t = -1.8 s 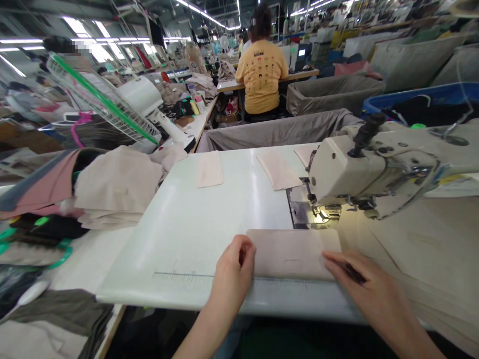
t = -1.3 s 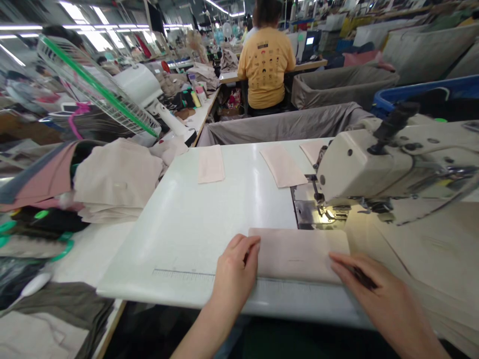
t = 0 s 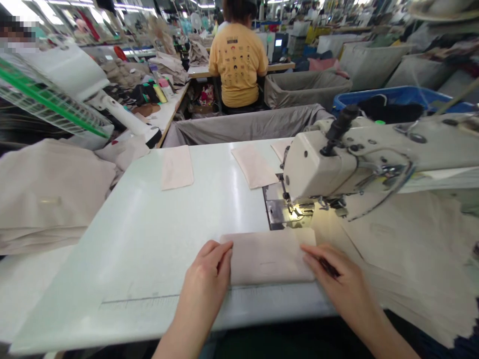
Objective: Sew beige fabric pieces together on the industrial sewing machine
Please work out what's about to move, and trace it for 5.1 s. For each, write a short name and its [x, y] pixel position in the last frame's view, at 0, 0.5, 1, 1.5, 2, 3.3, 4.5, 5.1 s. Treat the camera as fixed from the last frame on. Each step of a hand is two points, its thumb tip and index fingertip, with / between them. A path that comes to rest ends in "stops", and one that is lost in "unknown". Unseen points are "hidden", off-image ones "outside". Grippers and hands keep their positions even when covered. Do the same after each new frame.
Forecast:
beige fabric piece: [268, 256] [267, 256] [266, 256] [269, 254] [276, 214] [279, 205] [273, 188] [254, 236]
left hand: [229, 249]/[237, 247] [231, 248]/[234, 247] [231, 248]/[234, 247] [232, 246]/[236, 242] [281, 202]/[277, 191] [280, 196]/[282, 190] [283, 220]/[294, 213] [296, 266]/[299, 255]
right hand: [307, 257]/[301, 253] [307, 254]/[301, 258] [306, 253]/[300, 255] [310, 257]/[304, 255] [293, 257]/[294, 246] [293, 246]/[293, 243] [294, 242]/[290, 229] [310, 254]/[298, 241]

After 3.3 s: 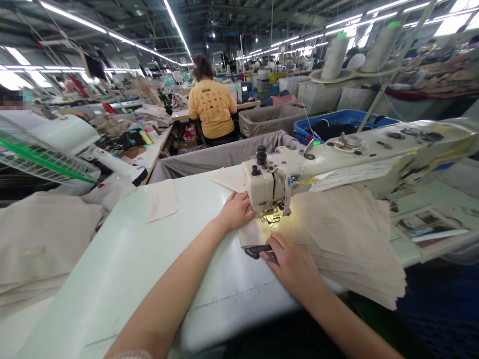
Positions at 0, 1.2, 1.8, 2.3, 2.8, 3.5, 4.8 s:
beige fabric piece: [253, 219] [245, 205] [232, 250] [232, 243] [230, 221] [228, 222] [216, 274]
left hand: [254, 211]/[256, 206] [255, 231]/[265, 224] [269, 270]/[272, 259] [271, 263]/[271, 252] [261, 232]/[264, 226] [260, 232]/[265, 224] [232, 242]/[237, 242]
right hand: [267, 253]/[268, 251] [268, 249]/[264, 238] [280, 256]/[270, 247] [278, 255]/[271, 250] [270, 239]/[267, 237] [273, 256]/[266, 247] [289, 259]/[279, 249]

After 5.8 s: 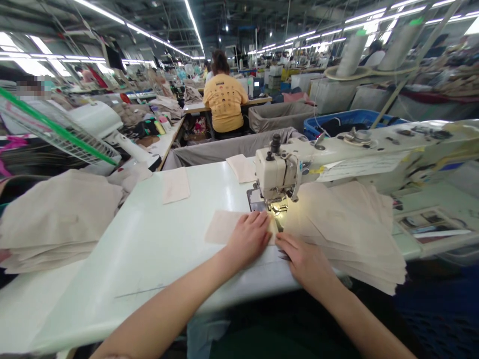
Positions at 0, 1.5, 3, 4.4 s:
beige fabric piece: [239, 228] [240, 224] [238, 201] [268, 237]
left hand: [271, 233]/[273, 220] [273, 225]/[273, 212] [266, 216]/[270, 213] [266, 224]/[269, 221]
right hand: [292, 250]/[274, 243] [291, 240]/[274, 231] [288, 241]/[272, 226] [282, 234]/[273, 228]

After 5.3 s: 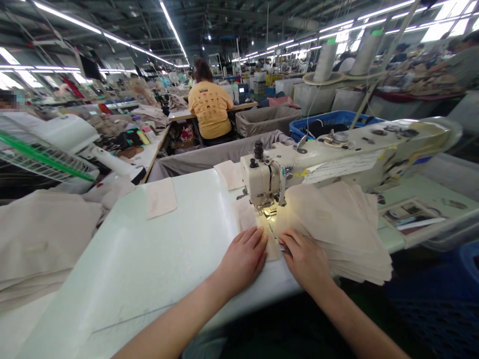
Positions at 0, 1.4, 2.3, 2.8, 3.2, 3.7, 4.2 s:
beige fabric piece: [324, 212] [321, 210] [285, 240] [251, 271] [246, 251] [243, 255] [245, 260]
left hand: [266, 253]/[270, 239] [242, 222]/[245, 216] [233, 295]/[247, 260] [200, 279]/[224, 264] [209, 254]/[213, 260] [206, 260]/[196, 237] [210, 265]/[217, 261]
right hand: [285, 244]/[280, 242] [334, 232]/[328, 233] [278, 288]/[274, 301] [283, 341]/[267, 292] [275, 251]/[280, 244] [271, 253]/[268, 252] [271, 255]/[272, 253]

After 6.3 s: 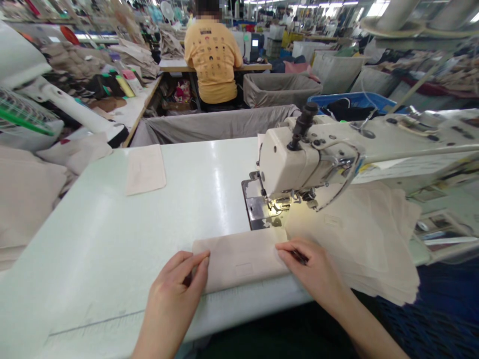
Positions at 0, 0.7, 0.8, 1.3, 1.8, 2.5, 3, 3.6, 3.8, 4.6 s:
beige fabric piece: [242, 258] [245, 246] [246, 236] [256, 208] [257, 206] [255, 203] [249, 185] [246, 182] [226, 217] [234, 230]
left hand: [207, 259]/[211, 261] [207, 234]/[214, 234] [214, 221]/[221, 225] [261, 200]/[263, 192] [261, 199]/[264, 191] [270, 238]/[275, 234] [267, 218]/[271, 219] [264, 218]/[273, 210] [273, 241]/[272, 232] [273, 252]/[276, 239]
right hand: [282, 251]/[276, 255] [280, 252]/[278, 248] [276, 251]/[275, 245] [274, 249]/[273, 239] [274, 248]/[274, 240] [277, 250]/[273, 233] [273, 231]/[269, 219] [279, 239]/[273, 228] [283, 240]/[277, 229] [284, 247]/[276, 240]

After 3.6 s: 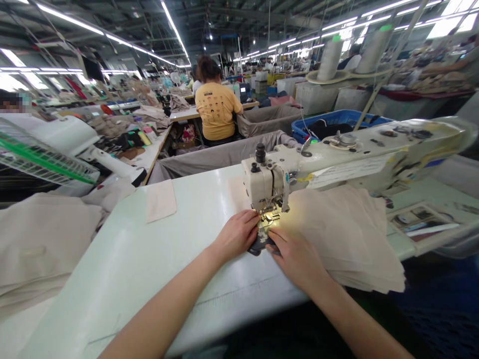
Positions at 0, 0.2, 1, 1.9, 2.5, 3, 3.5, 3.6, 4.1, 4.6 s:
beige fabric piece: [240, 199] [226, 230] [233, 241] [229, 218] [227, 231] [233, 247] [233, 246] [233, 246] [232, 242] [231, 234]
left hand: [257, 228]/[265, 220] [267, 247]/[266, 239] [267, 256]/[269, 245] [258, 227]/[262, 219] [260, 246]/[263, 230] [271, 266]/[268, 244] [274, 263]/[269, 238] [274, 264]/[269, 239] [274, 264]/[270, 242] [271, 258]/[270, 241]
right hand: [272, 245]/[268, 236] [276, 245]/[271, 237] [277, 252]/[271, 247] [272, 245]/[267, 237] [276, 243]/[276, 246] [276, 258]/[270, 254] [278, 254]/[271, 251] [278, 253]/[271, 251] [278, 253]/[271, 248] [278, 248]/[271, 243]

